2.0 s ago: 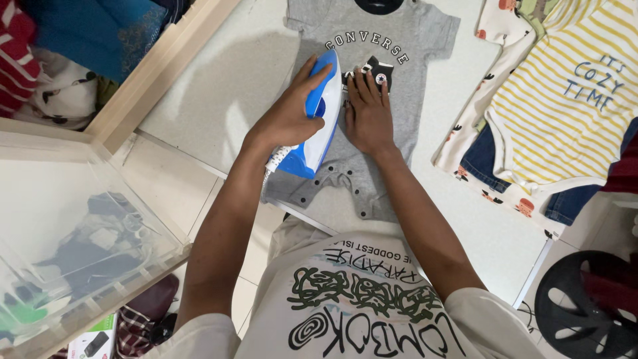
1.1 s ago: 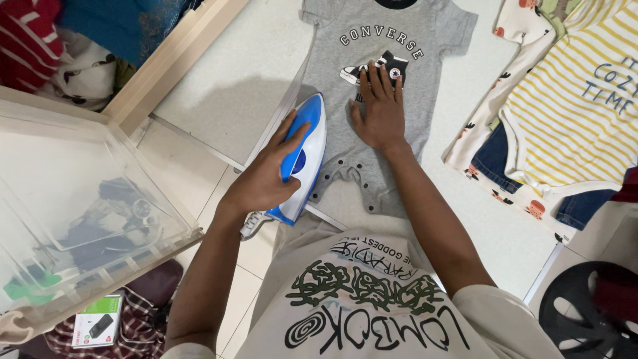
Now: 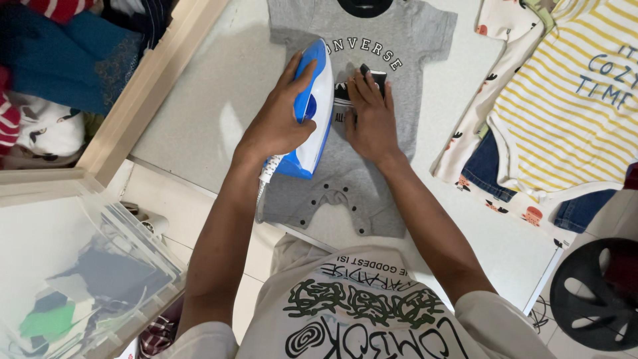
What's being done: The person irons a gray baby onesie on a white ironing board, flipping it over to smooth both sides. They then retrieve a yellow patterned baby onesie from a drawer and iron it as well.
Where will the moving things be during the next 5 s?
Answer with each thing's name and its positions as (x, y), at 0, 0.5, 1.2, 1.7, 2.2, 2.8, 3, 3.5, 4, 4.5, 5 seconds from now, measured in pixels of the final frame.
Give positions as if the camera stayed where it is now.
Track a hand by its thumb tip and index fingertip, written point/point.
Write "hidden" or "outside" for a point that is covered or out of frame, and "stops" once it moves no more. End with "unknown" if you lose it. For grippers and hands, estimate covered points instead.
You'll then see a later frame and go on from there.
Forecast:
blue and white steam iron: (308, 108) (303, 134) (319, 89) (326, 49) (311, 63) (282, 52) (300, 44) (313, 48) (291, 46) (335, 44) (307, 35)
left hand: (308, 123)/(315, 59) (307, 158)/(307, 98) (315, 100)/(323, 50) (323, 47)/outside (304, 71)/(311, 18) (272, 53)/outside (290, 56)/outside (302, 52)/outside (279, 47)/outside (328, 37)/outside (295, 33)/outside
right hand: (351, 114)/(351, 80) (360, 68)/(366, 30) (356, 65)/(363, 32) (356, 67)/(363, 32) (354, 65)/(362, 31) (355, 68)/(361, 35) (354, 67)/(361, 34) (354, 71)/(362, 36) stops

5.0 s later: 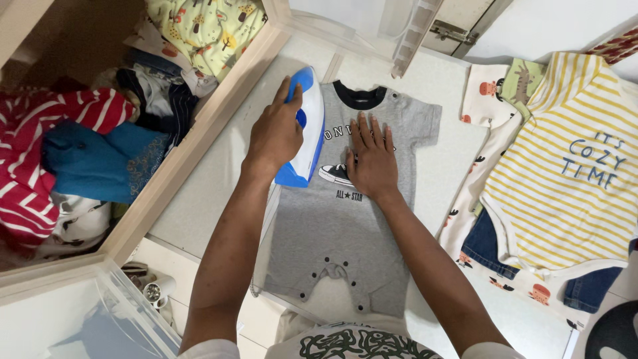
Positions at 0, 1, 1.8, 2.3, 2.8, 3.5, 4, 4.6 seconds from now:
blue and white steam iron: (303, 126) (247, 141) (190, 172) (189, 182) (190, 204) (192, 200) stops
left hand: (292, 127)/(297, 86) (243, 172)/(232, 133) (207, 209)/(169, 209) (210, 214)/(165, 229) (225, 230)/(171, 251) (244, 246)/(192, 260) (309, 218)/(306, 190) (324, 136)/(296, 106)
right hand: (349, 150)/(355, 122) (347, 150)/(352, 122) (344, 147)/(349, 120) (335, 157)/(343, 124) (287, 230)/(284, 182) (286, 242)/(278, 194) (353, 182)/(359, 150) (400, 148)/(432, 120)

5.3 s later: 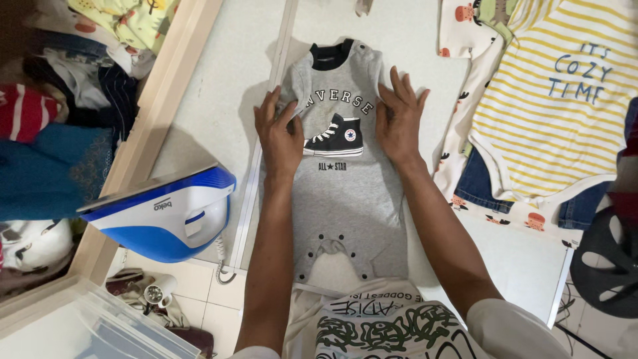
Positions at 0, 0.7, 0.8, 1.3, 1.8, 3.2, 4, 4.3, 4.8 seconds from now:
gray Converse baby onesie: (335, 164) (396, 167) (435, 169) (623, 172) (621, 122) (573, 130) (546, 131) (563, 126) (578, 122)
left hand: (296, 118)/(297, 103) (379, 124)/(366, 114) (411, 128)/(396, 115) (590, 113)/(578, 88) (607, 23)/outside outside outside outside (517, 82)/(537, 53)
right hand: (381, 106)/(378, 86) (480, 133)/(497, 130) (531, 154)/(557, 150) outside unknown

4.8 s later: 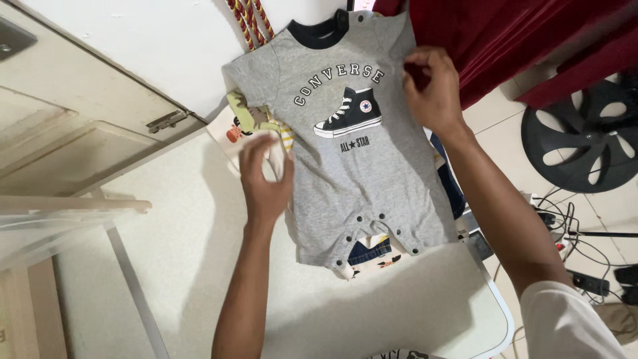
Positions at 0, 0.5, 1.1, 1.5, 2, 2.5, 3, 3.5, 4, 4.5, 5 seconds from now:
yellow animal-print sleeveless baby top: (10, 312) (10, 312) (10, 312) (10, 312) (10, 312) (10, 312) (10, 312) (10, 312) (10, 312) (10, 312) (39, 322)
left hand: (289, 158)/(274, 140) (349, 261)/(334, 250) (347, 250)/(337, 253) (374, 247)/(363, 245) (360, 263)/(348, 231) (362, 266)/(350, 241) (311, 269)/(301, 247) (204, 304)/(185, 297) (198, 313)/(180, 310) (192, 318)/(179, 313) (188, 320)/(176, 315)
right hand: (406, 76)/(411, 61) (424, 188)/(441, 177) (450, 190)/(453, 181) (447, 189)/(454, 177) (379, 199)/(374, 180) (296, 173)/(279, 134) (276, 203)/(257, 178) (196, 279)/(173, 269) (109, 333)/(91, 330) (61, 339)/(41, 336) (63, 344)/(40, 328)

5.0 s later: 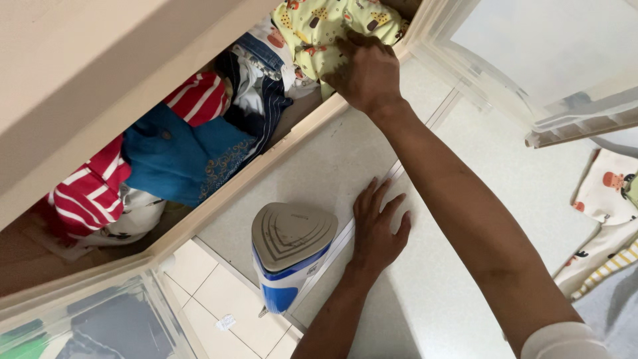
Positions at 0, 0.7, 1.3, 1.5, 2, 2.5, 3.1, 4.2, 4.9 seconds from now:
yellow animal-print sleeveless baby top: (334, 35) (361, 9) (379, 86) (388, 119) (443, 185) (465, 239) (472, 260) (481, 280) (469, 281)
left hand: (408, 214)/(403, 196) (409, 212)/(405, 195) (411, 215)/(394, 183) (415, 216)/(381, 179) (426, 243)/(427, 229) (412, 295)/(420, 290) (402, 311)/(421, 283) (440, 288)/(440, 250) (405, 296)/(405, 254)
right hand: (328, 79)/(338, 45) outside (421, 117)/(409, 126) (428, 171)/(419, 171) (460, 238)/(458, 228) (485, 265)/(497, 243) (484, 300)/(507, 265) (469, 294)/(499, 254) (463, 240)/(491, 207)

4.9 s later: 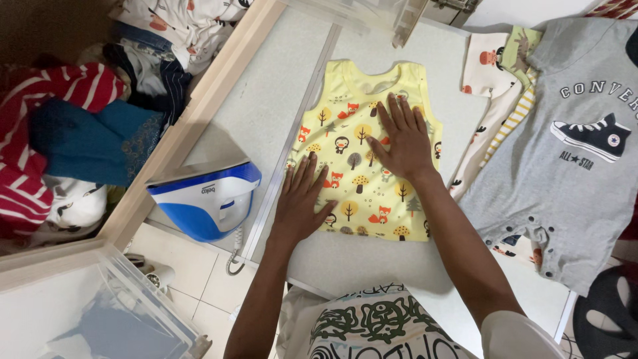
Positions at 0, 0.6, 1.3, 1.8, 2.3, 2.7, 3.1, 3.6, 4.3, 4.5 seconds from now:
blue and white steam iron: (207, 201) (207, 201) (207, 201) (207, 201) (207, 201) (207, 201) (207, 201) (207, 201) (215, 171) (217, 163)
left hand: (336, 202)/(324, 166) (319, 205)/(305, 170) (342, 207)/(329, 173) (367, 227)/(356, 182) (326, 182)/(324, 161) (333, 194)/(313, 158) (334, 200)/(312, 156) (298, 219)/(301, 203) (242, 192)/(198, 208) (233, 185)/(195, 201)
right hand: (369, 139)/(381, 103) (349, 201)/(353, 160) (339, 153)/(332, 125) (321, 116)/(322, 80) (320, 150)/(311, 122) (325, 151)/(323, 119) (358, 203)/(359, 166) (346, 216)/(344, 179) (325, 226)/(308, 204) (323, 228)/(308, 203)

